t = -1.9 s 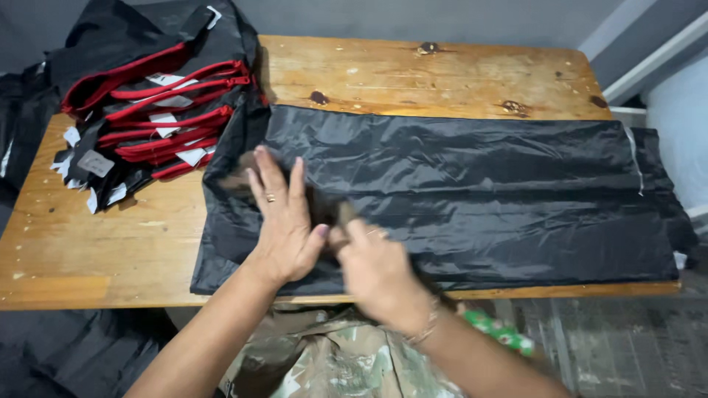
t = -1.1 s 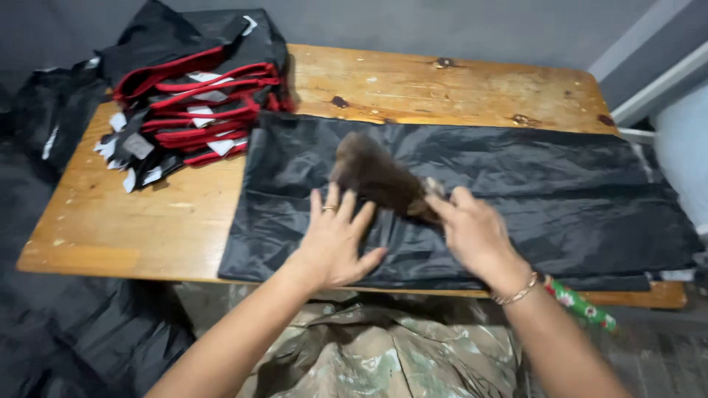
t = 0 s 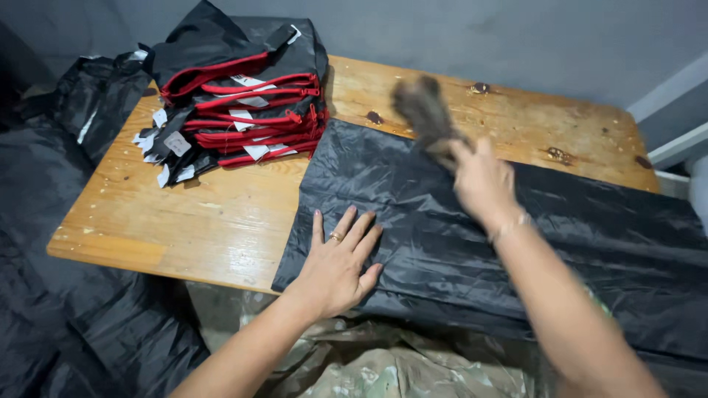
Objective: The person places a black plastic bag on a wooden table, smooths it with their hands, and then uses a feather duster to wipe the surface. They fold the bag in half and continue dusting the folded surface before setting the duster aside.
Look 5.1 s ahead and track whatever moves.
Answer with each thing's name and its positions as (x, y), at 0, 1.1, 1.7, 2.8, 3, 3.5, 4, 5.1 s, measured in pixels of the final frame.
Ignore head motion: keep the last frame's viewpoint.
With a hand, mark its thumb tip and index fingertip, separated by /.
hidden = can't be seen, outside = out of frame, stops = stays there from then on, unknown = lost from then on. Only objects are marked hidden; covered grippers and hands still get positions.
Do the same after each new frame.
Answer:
black plastic bag: (492, 245) (504, 244) (491, 244) (464, 256) (465, 257) (442, 257) (431, 254) (421, 251)
feather duster with green floral handle: (462, 166) (512, 232) (447, 251) (532, 236) (532, 235) (515, 233) (439, 243) (599, 209)
left hand: (379, 267)/(379, 229) (411, 260)/(383, 206) (388, 267)/(366, 215) (408, 306)/(397, 257) (389, 288)/(365, 236) (362, 276)/(339, 244) (439, 258)/(395, 195) (424, 258)/(391, 204)
right hand: (460, 166)/(442, 148) (517, 250)/(501, 224) (454, 264)/(438, 238) (539, 256)/(532, 227) (538, 257)/(531, 227) (519, 249)/(512, 222) (436, 257)/(424, 222) (601, 219)/(593, 203)

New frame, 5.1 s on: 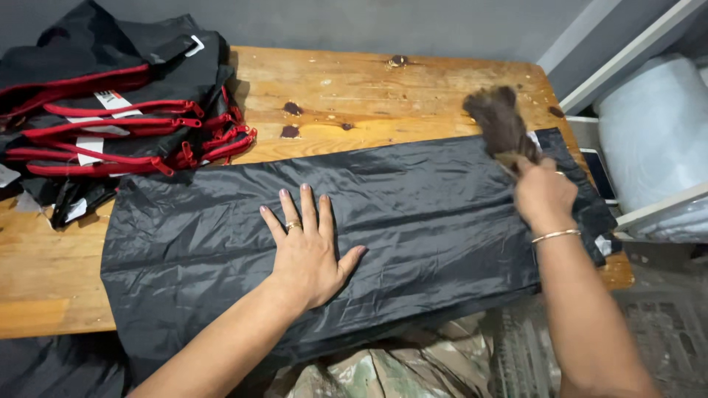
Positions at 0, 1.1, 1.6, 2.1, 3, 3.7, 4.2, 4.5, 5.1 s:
black plastic bag: (360, 243) (382, 236) (431, 245) stops
feather duster with green floral handle: (522, 166) (430, 192) (408, 118) (398, 117) stops
left hand: (364, 250)/(322, 200) (372, 251)/(336, 197) (418, 261)/(386, 203) (366, 217)/(353, 190) (336, 215)/(330, 178) (306, 206)/(282, 176) (302, 211)/(293, 177) (304, 209)/(293, 176) (339, 249)/(329, 207)
right hand: (525, 175)/(516, 161) (444, 199)/(417, 188) (405, 119)/(387, 117) (360, 202)/(369, 157) (320, 301)/(330, 239) (339, 242)/(348, 191) (436, 193)/(449, 163) (393, 215)/(415, 175) (435, 190)/(435, 162)

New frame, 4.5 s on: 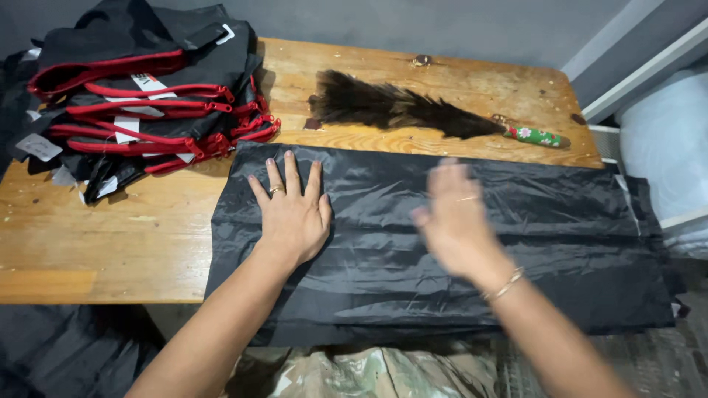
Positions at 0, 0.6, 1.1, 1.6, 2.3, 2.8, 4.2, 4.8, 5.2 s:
black plastic bag: (442, 241) (444, 241) (443, 239) (438, 203) (437, 211) (437, 209) (440, 211) (437, 211) (442, 218)
left hand: (325, 198)/(316, 166) (357, 240)/(350, 198) (370, 266)/(364, 239) (365, 235)/(361, 203) (355, 222)/(347, 204) (366, 244)/(363, 200) (364, 248)/(358, 215) (364, 247)/(352, 217) (366, 249)/(355, 213)
right hand: (411, 209)/(435, 172) (454, 188)/(455, 160) (424, 170)/(423, 160) (423, 136)/(423, 111) (450, 217)/(478, 184) (403, 258)/(415, 213) (426, 142)/(416, 126) (442, 143)/(438, 129) (451, 149)/(444, 136)

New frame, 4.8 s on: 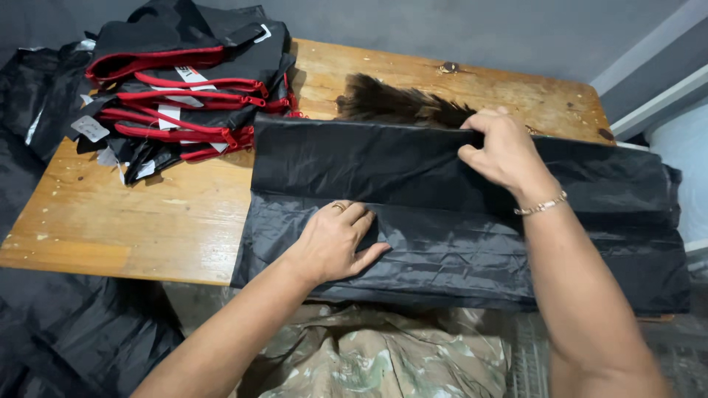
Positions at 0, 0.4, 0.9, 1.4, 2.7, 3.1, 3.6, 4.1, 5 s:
black plastic bag: (459, 216) (463, 222) (463, 240) (458, 245) (464, 236) (469, 238) (469, 242) (453, 251) (445, 247)
feather duster with green floral handle: (442, 112) (442, 112) (442, 112) (437, 121) (382, 203) (411, 209) (472, 215) (520, 215) (499, 209)
left hand: (384, 245)/(374, 216) (387, 247)/(378, 212) (386, 245)/(373, 222) (357, 205)/(347, 168) (374, 215)/(342, 151) (371, 212)/(338, 156) (377, 227)/(347, 180) (384, 238)/(358, 189) (395, 213)/(383, 173)
right hand: (467, 149)/(464, 135) (477, 155)/(470, 142) (453, 151)/(451, 138) (456, 125)/(439, 107) (386, 210)/(366, 191) (414, 225)/(396, 203) (463, 237)/(451, 213) (510, 245)/(502, 218) (488, 243)/(479, 221)

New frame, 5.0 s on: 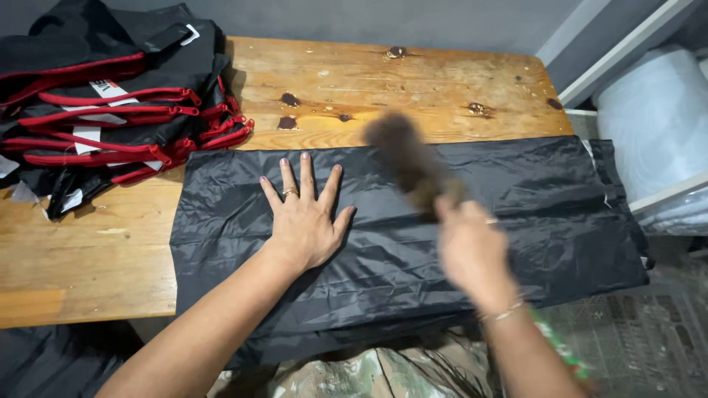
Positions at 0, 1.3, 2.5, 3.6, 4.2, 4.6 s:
black plastic bag: (407, 238) (374, 238) (376, 233) (384, 234) stops
feather duster with green floral handle: (442, 199) (515, 182) (468, 180) (350, 244) (416, 199) (412, 203)
left hand: (353, 210)/(336, 170) (328, 222)/(299, 173) (328, 224)/(297, 174) (324, 218)/(266, 159) (357, 253)/(302, 188) (372, 276)/(322, 207)
right hand: (449, 228)/(439, 206) (515, 204)/(511, 184) (473, 199)/(465, 184) (363, 263)/(346, 235) (435, 222)/(423, 195) (421, 217)/(410, 200)

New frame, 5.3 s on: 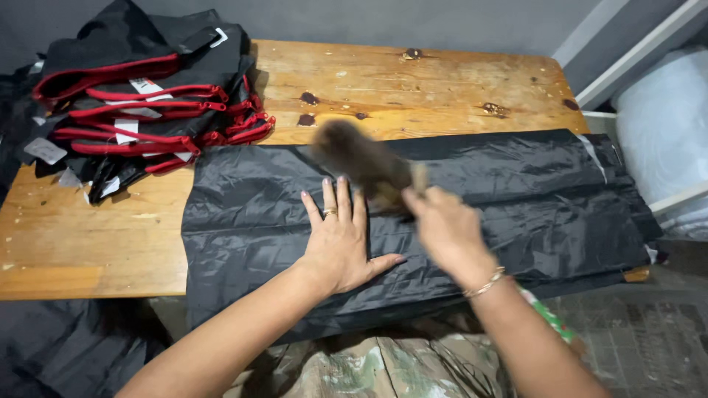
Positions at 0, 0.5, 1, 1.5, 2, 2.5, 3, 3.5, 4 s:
black plastic bag: (418, 227) (412, 220) (409, 222) (415, 223) (424, 224) (436, 221) stops
feather duster with green floral handle: (409, 199) (410, 195) (490, 184) (416, 193) (484, 126) (407, 104) stops
left hand: (402, 261)/(358, 193) (392, 240)/(337, 169) (380, 244)/(339, 172) (389, 236)/(341, 178) (404, 240)/(355, 188) (400, 233)/(369, 186) (363, 234)/(325, 167) (364, 226)/(331, 166) (363, 230)/(332, 169)
right hand: (419, 210)/(406, 196) (423, 215)/(418, 206) (495, 204)/(487, 182) (426, 206)/(414, 193) (474, 122)/(460, 110) (398, 110)/(389, 99) (344, 202)/(350, 161) (428, 163)/(453, 134) (408, 186)/(419, 148)

